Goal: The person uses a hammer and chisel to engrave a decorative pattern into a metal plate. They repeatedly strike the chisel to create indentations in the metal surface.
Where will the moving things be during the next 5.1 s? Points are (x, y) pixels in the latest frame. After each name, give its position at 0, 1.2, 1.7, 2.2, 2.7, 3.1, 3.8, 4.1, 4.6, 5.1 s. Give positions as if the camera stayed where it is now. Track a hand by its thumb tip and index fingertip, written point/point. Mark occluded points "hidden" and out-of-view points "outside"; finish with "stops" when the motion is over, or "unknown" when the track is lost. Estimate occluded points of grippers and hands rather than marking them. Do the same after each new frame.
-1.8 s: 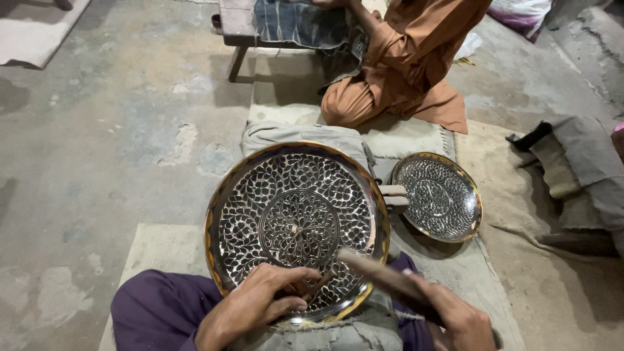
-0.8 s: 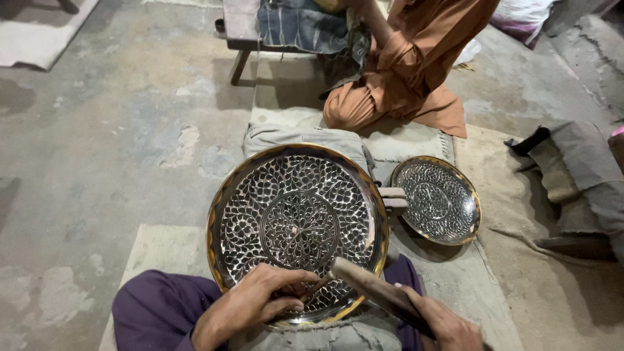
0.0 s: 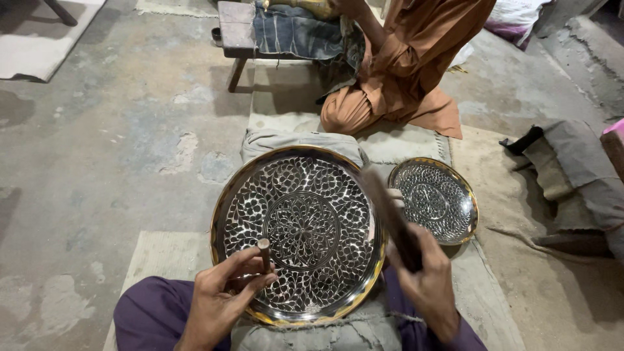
wooden mallet stick: (393, 220) (450, 278) (401, 244) (412, 237) (411, 243) (421, 264) (418, 264) (419, 278) (421, 283) (421, 274)
small metal chisel: (265, 256) (326, 266) (331, 270) (330, 271) (330, 271) (330, 274) (331, 276) (330, 279) (330, 281) (325, 276)
left hand: (266, 280)/(262, 250) (325, 293)/(325, 263) (327, 295)/(331, 265) (326, 297)/(330, 265) (325, 297)/(327, 267) (324, 299)/(328, 269) (325, 300)/(329, 270) (323, 303)/(327, 272) (321, 303)/(329, 271) (319, 294)/(327, 267)
right hand: (392, 251)/(402, 230) (373, 314)/(387, 296) (413, 281)/(414, 236) (429, 274)/(420, 229) (431, 280)/(422, 232) (434, 289)/(415, 243) (432, 296)/(414, 248) (436, 306)/(410, 257) (435, 310)/(411, 258) (435, 299)/(413, 251)

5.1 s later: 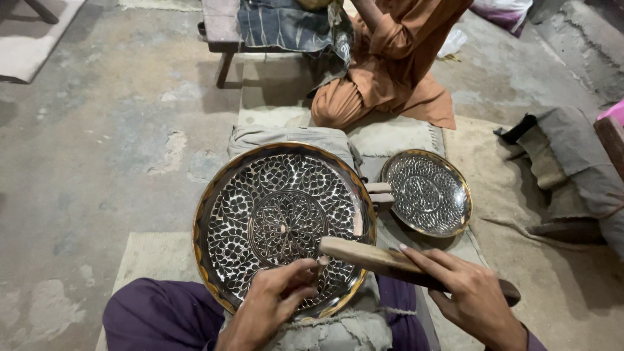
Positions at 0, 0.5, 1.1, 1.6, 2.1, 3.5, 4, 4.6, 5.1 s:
wooden mallet stick: (414, 267) (432, 257) (409, 211) (390, 213) (400, 224) (399, 236) (393, 210) (395, 209) (397, 216)
small metal chisel: (318, 272) (297, 249) (314, 250) (312, 250) (315, 252) (316, 258) stops
left hand: (312, 291)/(320, 263) (302, 274)/(294, 233) (313, 271)/(313, 244) (314, 270)/(311, 243) (316, 271)/(315, 242) (316, 276)/(315, 246) (316, 277)/(315, 246) (316, 277)/(318, 245) (319, 280)/(319, 250)
right hand: (429, 292)/(406, 244) (361, 315)/(373, 297) (408, 266)/(412, 226) (419, 247)/(402, 197) (420, 241)/(396, 203) (418, 243)/(391, 208) (423, 238)/(396, 201) (430, 238)/(406, 201) (425, 237)/(403, 204)

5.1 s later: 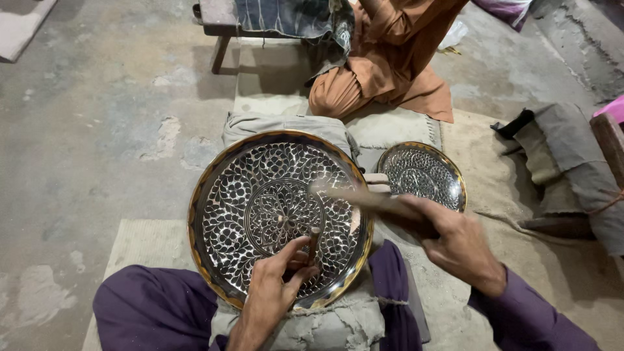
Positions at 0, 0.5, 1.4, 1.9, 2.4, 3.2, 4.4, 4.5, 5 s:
wooden mallet stick: (392, 208) (390, 204) (395, 222) (393, 217) (389, 198) (391, 199) (393, 228) (392, 216) (394, 229)
right hand: (419, 229)/(398, 195) (416, 233)/(396, 194) (421, 232)/(393, 203) (410, 233)/(393, 196) (410, 230)/(393, 198) (411, 234)/(394, 200) (416, 234)/(392, 209) (413, 230)/(395, 201) (414, 235)/(394, 211)

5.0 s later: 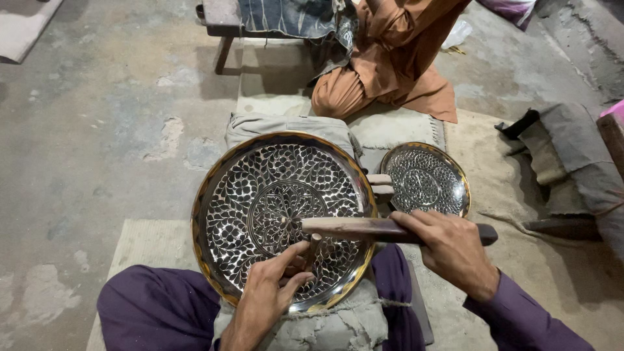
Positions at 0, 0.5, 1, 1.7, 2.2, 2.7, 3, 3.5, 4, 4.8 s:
wooden mallet stick: (398, 230) (394, 232) (389, 211) (392, 224) (394, 222) (397, 235) (395, 230) (395, 234) (392, 240) (399, 223)
right hand: (417, 236)/(398, 212) (419, 240)/(396, 215) (411, 241)/(399, 213) (414, 241)/(400, 216) (412, 249)/(401, 222) (421, 242)/(402, 214) (422, 242)/(405, 214) (419, 239)/(400, 216) (416, 248)/(403, 221) (416, 251)/(408, 224)

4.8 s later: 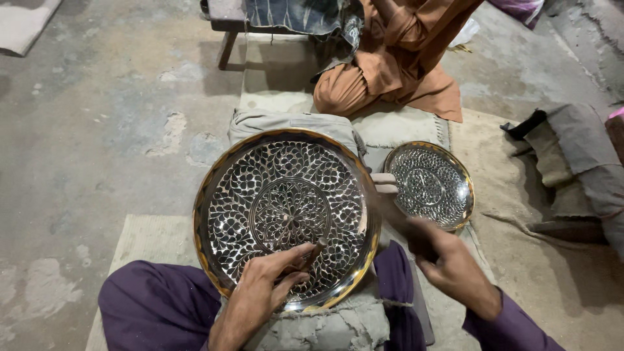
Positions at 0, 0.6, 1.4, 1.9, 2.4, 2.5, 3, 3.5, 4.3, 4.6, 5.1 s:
wooden mallet stick: (402, 222) (469, 226) (386, 215) (387, 232) (377, 225) (401, 213) (392, 218) (378, 230) (373, 238) (407, 204) (370, 244)
small metal chisel: (314, 253) (282, 245) (307, 249) stops
left hand: (307, 274)/(311, 242) (283, 261)/(287, 232) (302, 270)/(309, 241) stops
right hand: (418, 251)/(411, 224) (411, 286)/(421, 251) (385, 274)/(386, 243) (393, 260)/(391, 229) (401, 253)/(399, 231) (400, 256)/(397, 233) (400, 254)/(400, 226) (399, 258)/(398, 238) (409, 261)/(409, 241) (403, 253)/(408, 236) (411, 269)/(407, 239)

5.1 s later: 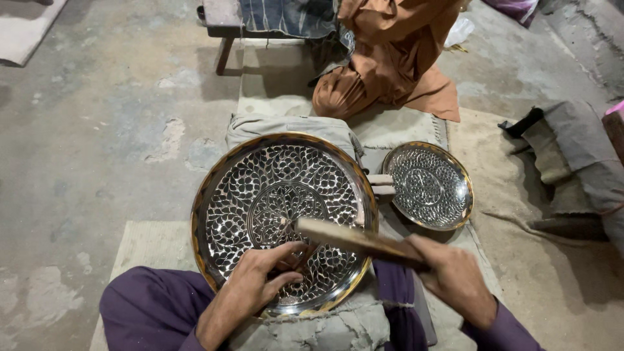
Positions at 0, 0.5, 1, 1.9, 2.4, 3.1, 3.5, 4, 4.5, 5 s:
wooden mallet stick: (371, 245) (412, 226) (382, 232) (394, 241) (390, 233) (411, 222) (391, 251) (392, 253) (435, 237) (398, 219)
right hand: (412, 269)/(407, 239) (407, 263)/(415, 239) (410, 262)/(407, 228) (407, 259)/(402, 233) (411, 259)/(410, 226) (412, 263)/(407, 232) (417, 265)/(405, 240) (415, 270)/(407, 243) (404, 277)/(413, 261) (392, 279)/(397, 247)

